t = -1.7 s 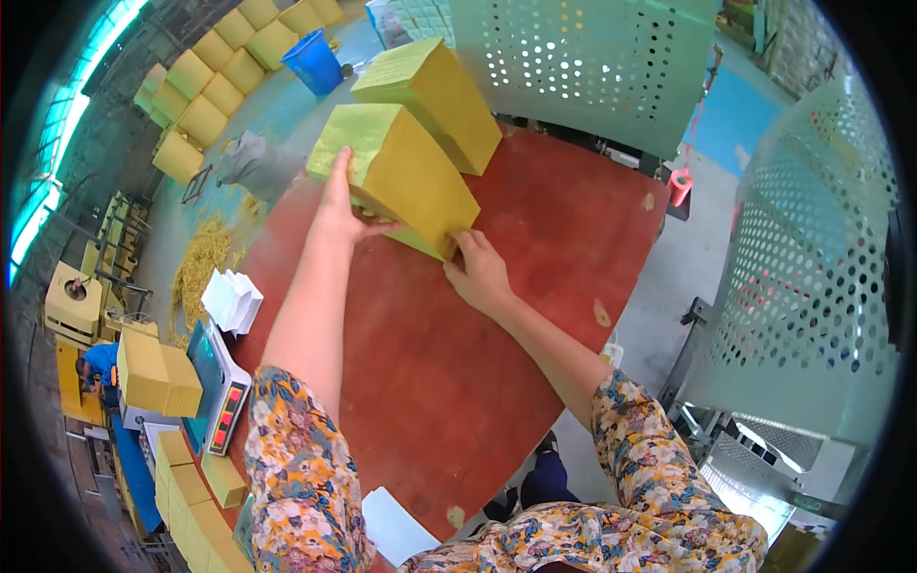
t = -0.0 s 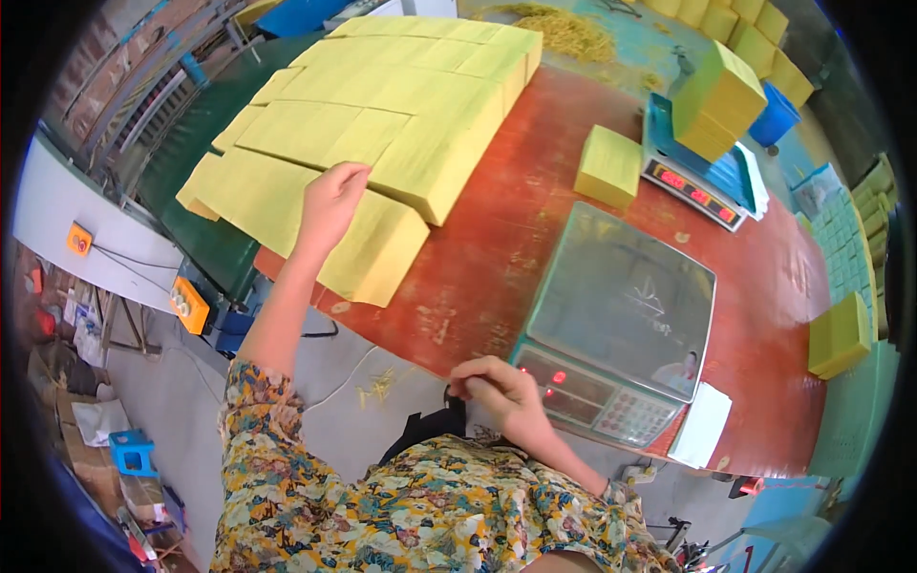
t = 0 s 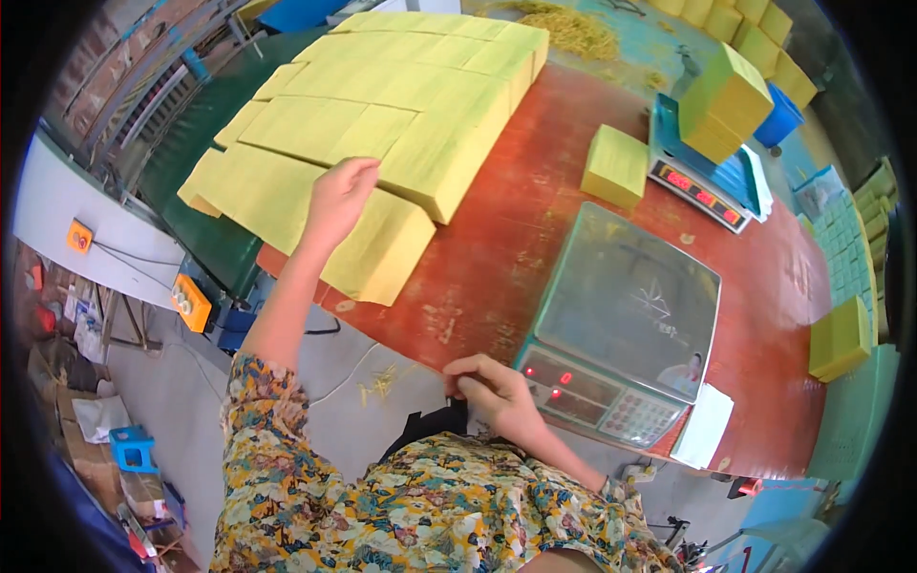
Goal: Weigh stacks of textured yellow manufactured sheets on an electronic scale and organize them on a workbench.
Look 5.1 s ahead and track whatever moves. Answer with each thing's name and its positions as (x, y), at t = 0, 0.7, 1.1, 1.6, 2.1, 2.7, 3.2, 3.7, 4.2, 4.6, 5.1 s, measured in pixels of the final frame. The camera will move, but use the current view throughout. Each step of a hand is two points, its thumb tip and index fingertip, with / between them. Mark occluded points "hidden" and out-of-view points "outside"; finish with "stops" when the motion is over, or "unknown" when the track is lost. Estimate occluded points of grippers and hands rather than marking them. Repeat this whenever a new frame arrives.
block of yellow sheets: (380, 251) (408, 347) (408, 353) (677, 279) (681, 287) stops
block of yellow sheets: (428, 173) (428, 173) (428, 173) (428, 173) (428, 173) (450, 180) (437, 345) (436, 352) (425, 352) (505, 317) (719, 214)
left hand: (376, 173)/(376, 165) (414, 360)/(420, 311) (342, 366)/(368, 332) (613, 278)/(639, 279) (412, 217)/(421, 210) (447, 222)/(427, 191) (355, 303)/(358, 281) (411, 332)/(396, 276) (383, 351)/(385, 323) (408, 301)/(436, 279) (726, 168)/(697, 178)
right hand: (461, 383)/(451, 375) (429, 393)/(412, 367) (482, 418)/(470, 380) (710, 284)/(713, 264) (519, 236)/(522, 194) (451, 177)/(451, 155) (433, 342)/(412, 321) (453, 446)/(445, 431) (456, 393)/(445, 379) (566, 363)/(560, 319) (744, 225)/(720, 217)

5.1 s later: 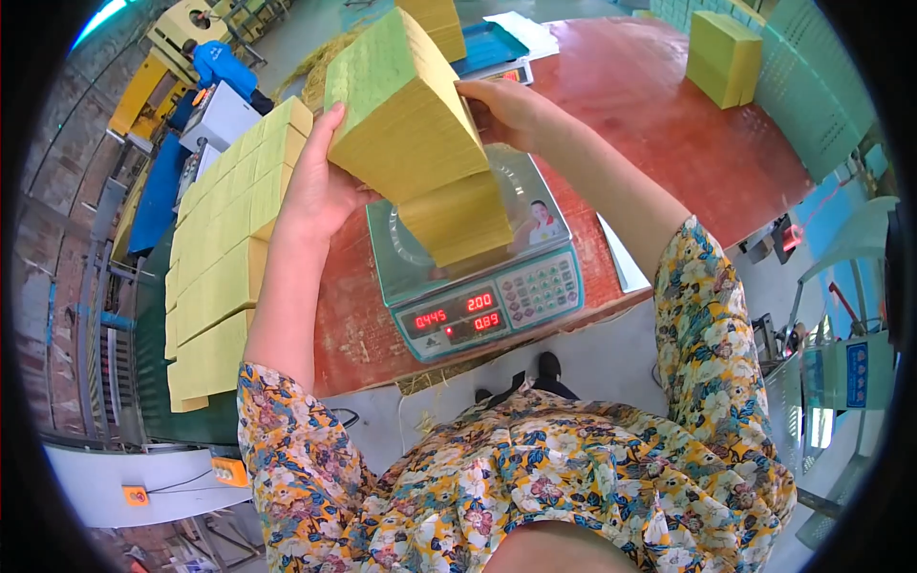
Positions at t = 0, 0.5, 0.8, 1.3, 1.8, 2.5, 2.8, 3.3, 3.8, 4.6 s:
block of yellow sheets: (454, 218) (454, 218) (454, 218) (445, 229) (446, 231) (472, 213) stops
block of yellow sheets: (404, 112) (403, 119) (406, 125) (390, 134) (390, 138) (430, 128) stops
left hand: (335, 101)/(368, 112) (348, 112)/(377, 131) (331, 115)/(363, 128) (359, 155)/(379, 144) (364, 170)/(378, 159) (284, 302)/(307, 284) (283, 322)/(298, 314) (333, 329)/(350, 322) (351, 336)/(366, 328) (399, 162)/(394, 152)
right hand: (453, 86)/(442, 101) (456, 101)/(449, 120) (453, 105)/(451, 122) (457, 99)/(447, 93) (463, 98)/(441, 99) (538, 275)/(499, 293) (533, 294)/(486, 316) (636, 331)/(592, 356) (621, 323)/(587, 349) (410, 324)/(397, 336)

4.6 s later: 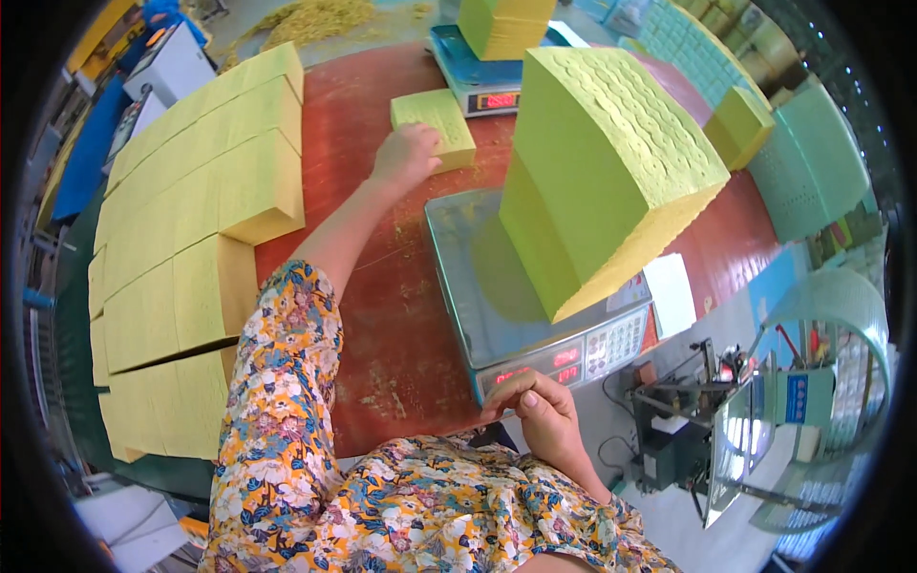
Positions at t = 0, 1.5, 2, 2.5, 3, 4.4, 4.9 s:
thin bunch of yellow sheets: (434, 120) (461, 377) (446, 404) (629, 49) (610, 97) hidden hidden
left hand: (439, 160)/(434, 146) (471, 435)/(471, 423) (415, 437)/(413, 419) outside/(534, 26) (567, 77)/(542, 105) (348, 380)/(373, 403) (379, 401)/(401, 419)
right hand: (524, 393)/(497, 404) (491, 430)/(473, 407) (508, 419)/(508, 414) (714, 91)/(703, 54) (669, 112)/(658, 90) (719, 277)/(708, 269) (690, 312)/(680, 309)

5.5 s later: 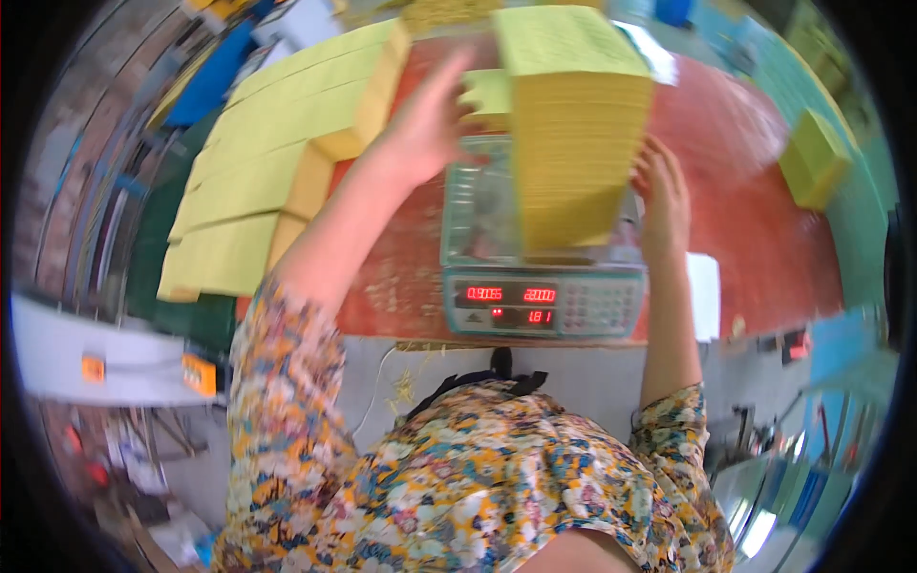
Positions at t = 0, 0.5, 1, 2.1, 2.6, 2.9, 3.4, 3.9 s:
block of yellow sheets: (570, 205) (548, 248) (528, 255) (772, 160) (773, 162) stops
block of yellow sheets: (576, 97) (552, 137) (489, 154) (775, 109) (781, 110) (791, 135) stops
thin bunch of yellow sheets: (567, 40) (561, 84) (458, 99) (785, 91) (788, 91) hidden hidden hidden
left hand: (460, 53)/(478, 79) (533, 57)/(545, 88) (434, 78)/(469, 106) (787, 102)/(769, 109) (799, 85)/(767, 94) (774, 148)/(749, 152) (410, 151)/(409, 148) (359, 102)/(352, 99)
right hand: (655, 157)/(643, 139) (619, 175)/(599, 160) (553, 297)/(530, 302) (783, 193)/(784, 190) (782, 202)/(782, 194) (793, 208)/(790, 204) (559, 217)/(542, 208) (381, 291)/(374, 286)

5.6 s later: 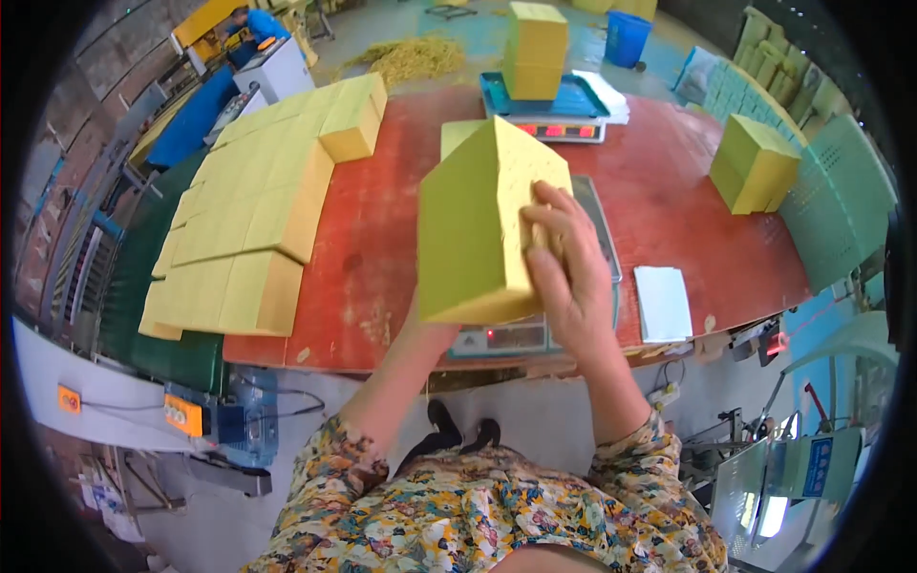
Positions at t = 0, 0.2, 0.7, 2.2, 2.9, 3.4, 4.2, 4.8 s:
block of yellow sheets: (490, 222) (533, 186) (503, 206) (534, 205) stops
block of yellow sheets: (348, 129) (348, 129) (348, 129) (384, 241) (352, 357) (343, 374) (528, 132) (528, 141)
left hand: (454, 250)/(456, 233) (506, 198)/(518, 199) (364, 234)/(389, 242) (316, 268)/(339, 240) (326, 370)/(339, 370) (298, 383)/(321, 365) (497, 84)/(511, 110) (489, 88)/(507, 118)
right hand: (533, 258)/(532, 222) (558, 160)/(553, 145) (522, 196)/(518, 168) (390, 227)/(410, 214) (342, 337)/(375, 317) (390, 350)/(398, 335) (580, 158)/(566, 163) (576, 172)/(563, 176)

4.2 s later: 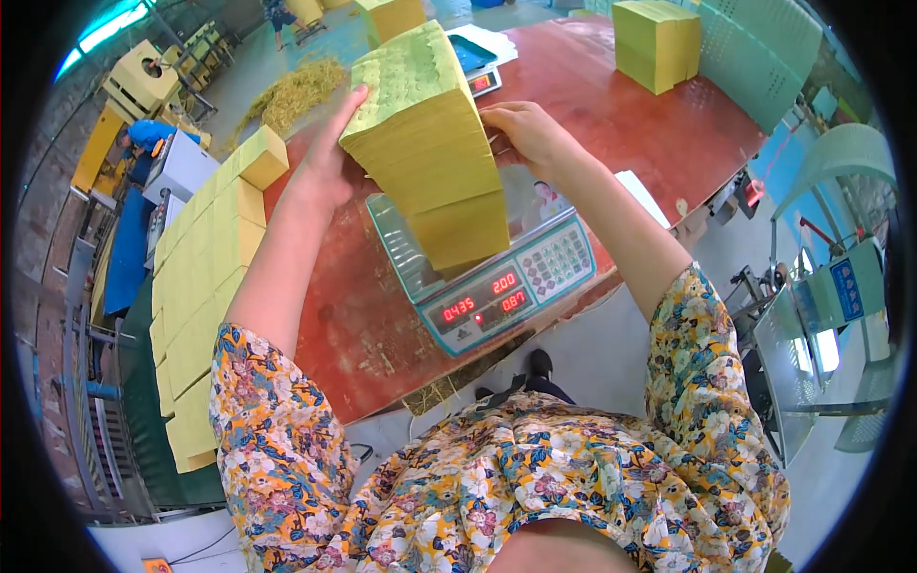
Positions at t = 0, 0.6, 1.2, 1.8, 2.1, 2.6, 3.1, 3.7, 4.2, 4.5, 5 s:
block of yellow sheets: (461, 226) (461, 226) (462, 217) (471, 202) stops
thin bunch of yellow sheets: hidden hidden hidden hidden hidden hidden (354, 148) (374, 147) (375, 146) (350, 144) (335, 265)
left hand: (367, 88)/(394, 104) (361, 96)/(395, 113) (404, 162)/(413, 156) (316, 304)/(339, 282) (348, 322)/(369, 296) (366, 307)/(391, 290) (352, 267)/(366, 255) (386, 169)/(380, 160) (386, 165)/(383, 167) (341, 163)/(343, 156) (344, 320)/(308, 293)
right hand: (481, 116)/(470, 127) (484, 131)/(474, 140) (476, 99)/(443, 114) (602, 158)/(559, 156) (625, 221)/(578, 212) (636, 250)/(596, 239) (537, 266)/(501, 281) (417, 296)/(402, 303) (403, 300)/(390, 300) (388, 261)/(379, 259) (372, 267)/(365, 250)

